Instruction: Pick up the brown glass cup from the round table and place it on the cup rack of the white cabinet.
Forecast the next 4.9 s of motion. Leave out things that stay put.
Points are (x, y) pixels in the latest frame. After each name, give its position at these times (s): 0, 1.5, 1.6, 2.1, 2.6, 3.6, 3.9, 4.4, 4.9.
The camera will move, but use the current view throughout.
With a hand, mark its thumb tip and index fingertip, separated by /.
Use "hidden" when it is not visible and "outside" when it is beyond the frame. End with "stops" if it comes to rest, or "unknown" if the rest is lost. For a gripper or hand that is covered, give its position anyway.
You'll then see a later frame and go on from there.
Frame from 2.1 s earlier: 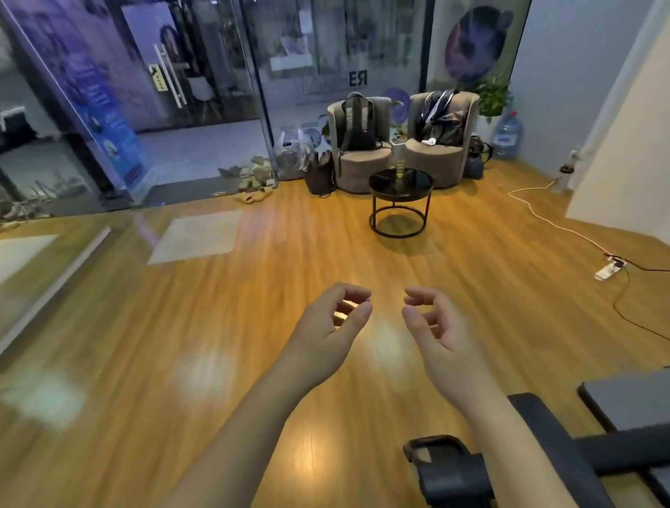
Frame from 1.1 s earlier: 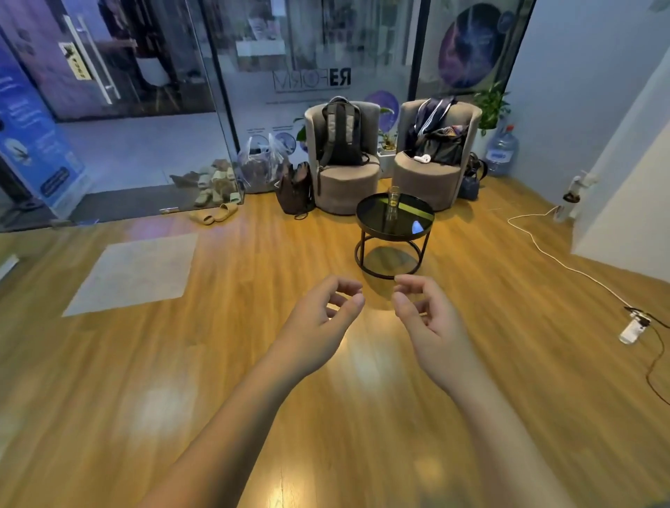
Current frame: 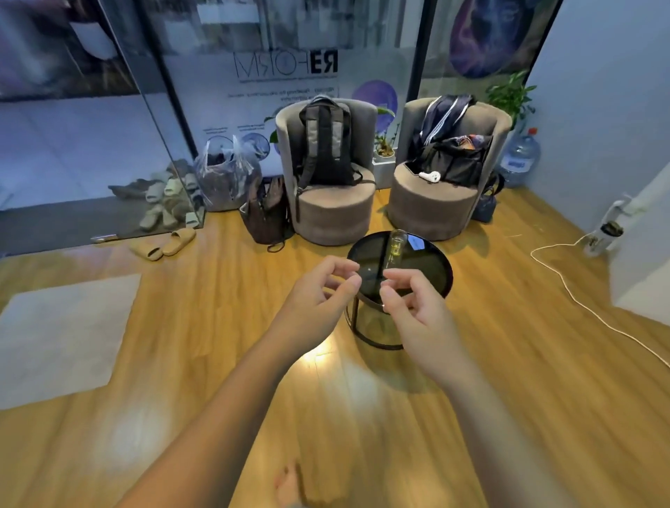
light brown glass cup: (397, 246) (397, 246) (397, 246) (397, 246) (397, 246) (422, 200) (444, 140) (455, 70) (455, 62)
left hand: (358, 274)/(361, 266) (389, 169)/(391, 167) (392, 177)/(394, 174) (388, 213)/(395, 208) (388, 238)/(400, 230) (412, 194)/(426, 190) (438, 124)/(449, 125) (451, 39)/(468, 54) (448, 41)/(465, 45)
right hand: (384, 288)/(382, 273) (394, 180)/(407, 172) (396, 187)/(408, 180) (394, 219)/(407, 220) (391, 241)/(412, 242) (411, 191)/(430, 191) (433, 128)/(454, 132) (445, 55)/(471, 55) (449, 44)/(466, 47)

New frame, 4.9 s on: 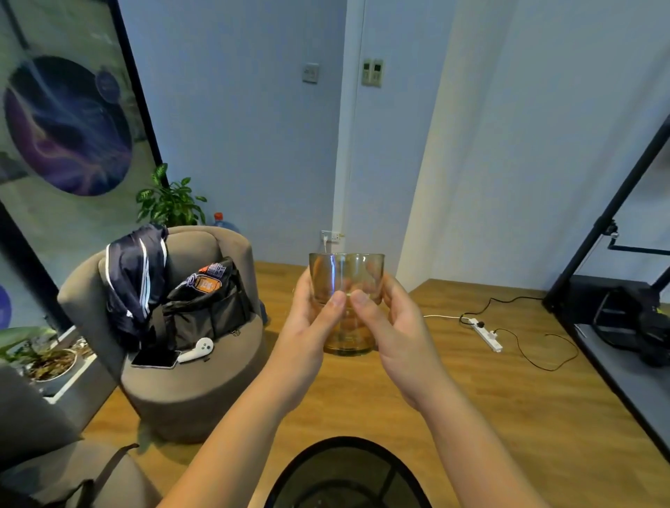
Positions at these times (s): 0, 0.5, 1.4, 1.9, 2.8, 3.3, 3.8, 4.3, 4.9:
light brown glass cup: (347, 302) (346, 298) (416, 328) (661, 379) hidden hidden hidden hidden hidden
left hand: (348, 290)/(342, 261) (340, 289)/(330, 255) (418, 320)/(396, 280) outside/(627, 306) unknown
right hand: (352, 292)/(349, 266) (349, 292)/(352, 259) (414, 344)/(428, 295) outside unknown

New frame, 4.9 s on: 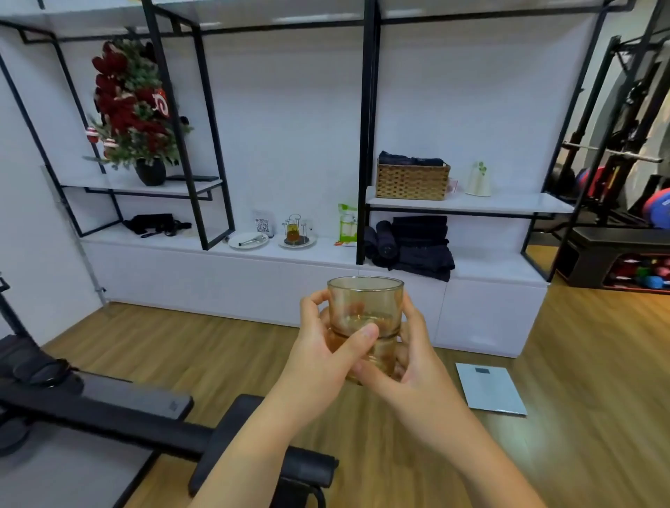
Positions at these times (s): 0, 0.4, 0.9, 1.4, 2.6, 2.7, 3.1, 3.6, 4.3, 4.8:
light brown glass cup: (365, 326) (378, 248) (373, 204) (376, 182) (299, 173) (294, 173) (279, 173) (277, 180) (281, 190) (285, 202)
left hand: (372, 328)/(343, 295) (382, 244)/(362, 228) (376, 201)/(361, 193) (381, 177)/(365, 173) (298, 175)/(292, 164) (294, 174)/(286, 166) (279, 176)/(272, 173) (279, 181)/(275, 177) (282, 191)/(281, 186) (286, 203)/(286, 200)
right hand: (348, 360)/(394, 283) (369, 265)/(392, 224) (366, 223)/(383, 185) (372, 192)/(380, 171) (294, 179)/(301, 168) (289, 179)/(296, 169) (275, 177)/(281, 170) (278, 189)/(279, 175) (279, 194)/(284, 190) (282, 204)/(288, 201)

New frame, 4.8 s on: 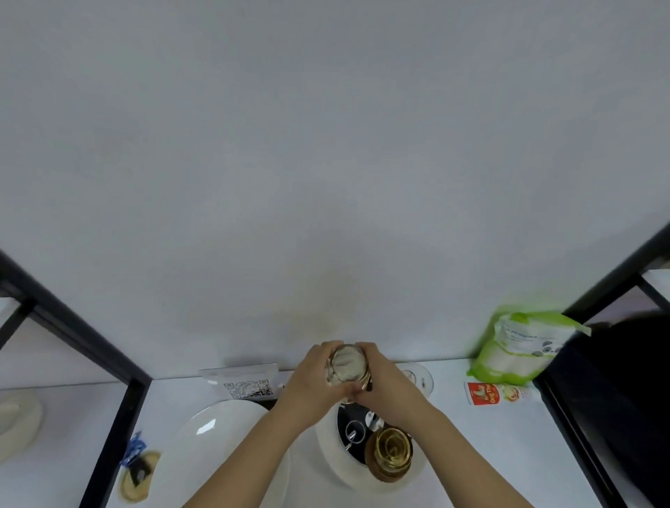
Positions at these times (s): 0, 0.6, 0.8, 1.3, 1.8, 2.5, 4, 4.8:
light brown glass cup: (349, 367) (350, 380) (348, 379) (348, 384) (347, 394) stops
left hand: (362, 384)/(344, 343) (357, 396)/(351, 361) (356, 398)/(348, 362) (357, 403)/(349, 367) (348, 415)/(341, 377) (353, 393)/(350, 358) (399, 472)/(393, 422) (399, 472)/(391, 422)
right hand: (347, 390)/(354, 350) (343, 393)/(355, 362) (342, 392)/(356, 364) (348, 399)/(362, 377) (350, 404)/(360, 392) (356, 404)/(359, 373) (394, 469)/(398, 418) (390, 471)/(394, 423)

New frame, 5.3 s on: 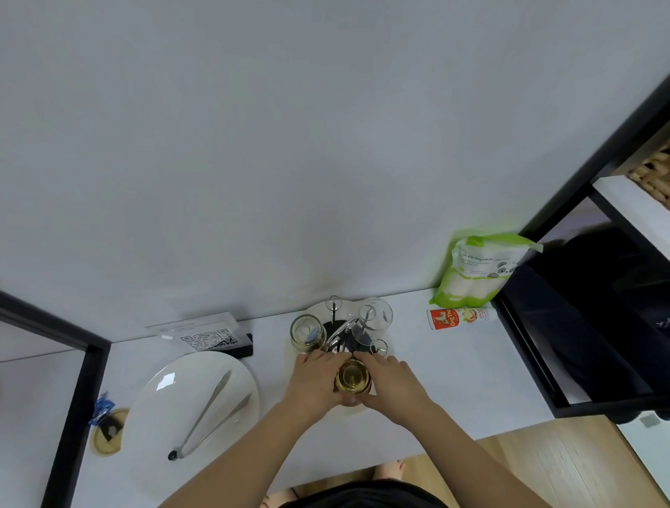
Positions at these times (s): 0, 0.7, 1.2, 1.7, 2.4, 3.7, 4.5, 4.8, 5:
left hand: (358, 397)/(351, 355) (359, 399)/(351, 356) (353, 353)/(333, 359) (375, 318)/(368, 293) (366, 325)/(359, 297) (356, 322)/(350, 299) (363, 327)/(350, 305) stops
right hand: (350, 394)/(354, 350) (350, 396)/(353, 351) (370, 351)/(373, 329) (376, 328)/(393, 302) (374, 327)/(389, 307) (369, 325)/(380, 304) (368, 324)/(380, 301) stops

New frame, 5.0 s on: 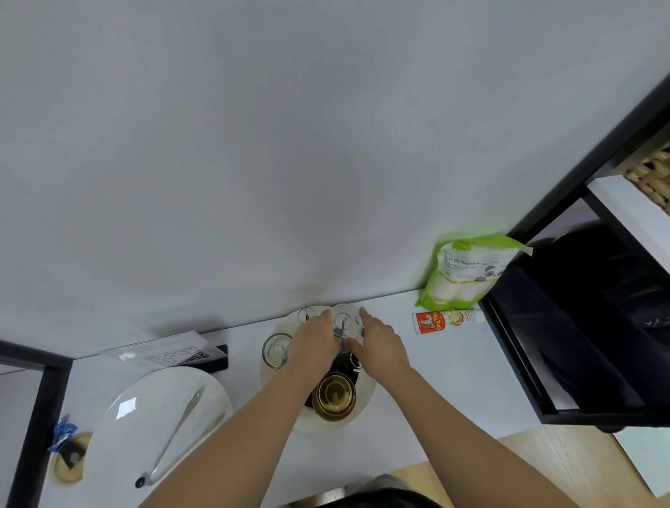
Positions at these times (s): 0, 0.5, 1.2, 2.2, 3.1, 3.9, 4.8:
left hand: (339, 337)/(329, 318) (328, 314)/(309, 292) (286, 371)/(272, 336) (288, 362)/(272, 326) stops
right hand: (346, 336)/(361, 306) (345, 319)/(360, 288) (297, 356)/(300, 345) (310, 354)/(299, 324) stops

